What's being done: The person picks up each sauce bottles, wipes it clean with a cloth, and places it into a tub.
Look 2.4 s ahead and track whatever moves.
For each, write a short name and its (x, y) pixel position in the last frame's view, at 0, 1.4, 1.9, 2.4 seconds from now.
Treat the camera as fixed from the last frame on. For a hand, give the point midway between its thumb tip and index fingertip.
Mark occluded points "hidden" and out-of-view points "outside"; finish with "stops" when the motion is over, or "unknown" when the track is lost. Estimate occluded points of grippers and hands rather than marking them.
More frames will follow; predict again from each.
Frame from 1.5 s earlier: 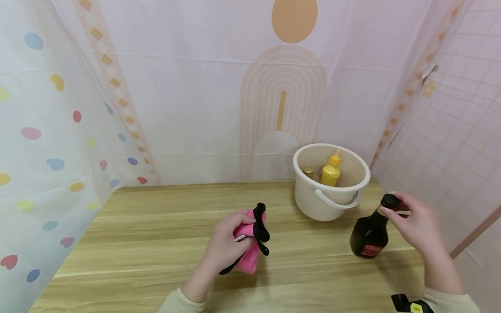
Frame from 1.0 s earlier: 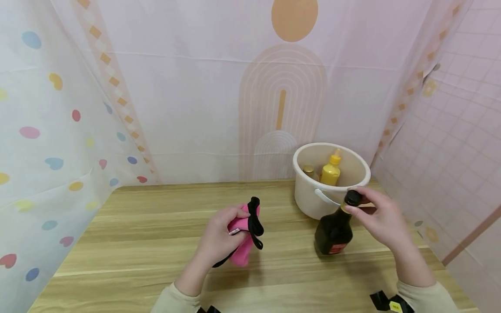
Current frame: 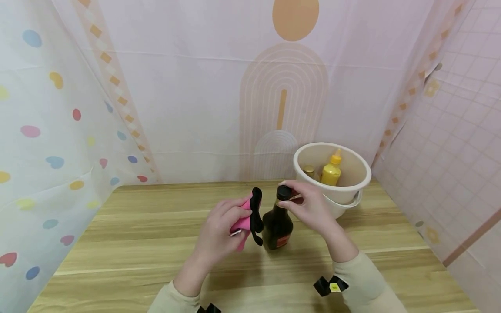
dark sauce bottle with black cap: (278, 223) (267, 226) stops
pink cloth with black trim: (247, 219) (242, 216) (252, 217) (249, 232)
left hand: (236, 218) (233, 209) (246, 208) (245, 221)
right hand: (266, 196) (254, 198) stops

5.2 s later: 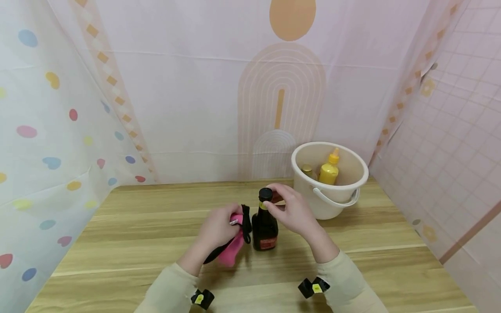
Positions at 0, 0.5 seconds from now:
pink cloth with black trim: (234, 238) (248, 220)
left hand: (228, 222) (240, 205)

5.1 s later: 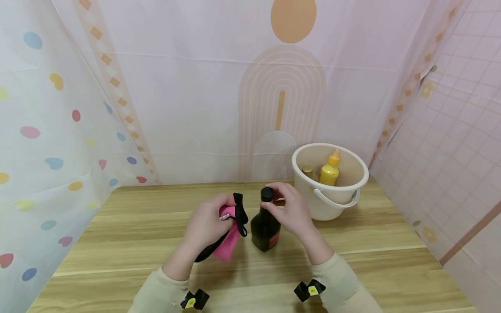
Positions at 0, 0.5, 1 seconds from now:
pink cloth with black trim: (229, 230) (233, 223) (245, 215)
left hand: (221, 215) (226, 209) (238, 202)

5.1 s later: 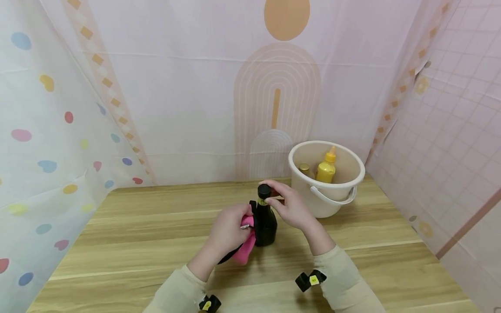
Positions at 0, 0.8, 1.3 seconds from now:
pink cloth with black trim: (246, 236) (242, 248) (242, 250)
left hand: (238, 224) (233, 234) (233, 236)

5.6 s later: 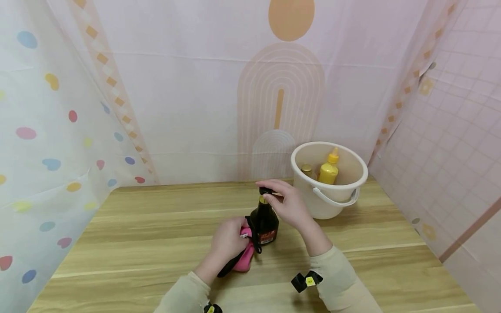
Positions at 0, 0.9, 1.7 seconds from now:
pink cloth with black trim: (244, 246) (237, 238) (252, 222)
left hand: (235, 234) (234, 220) (245, 210)

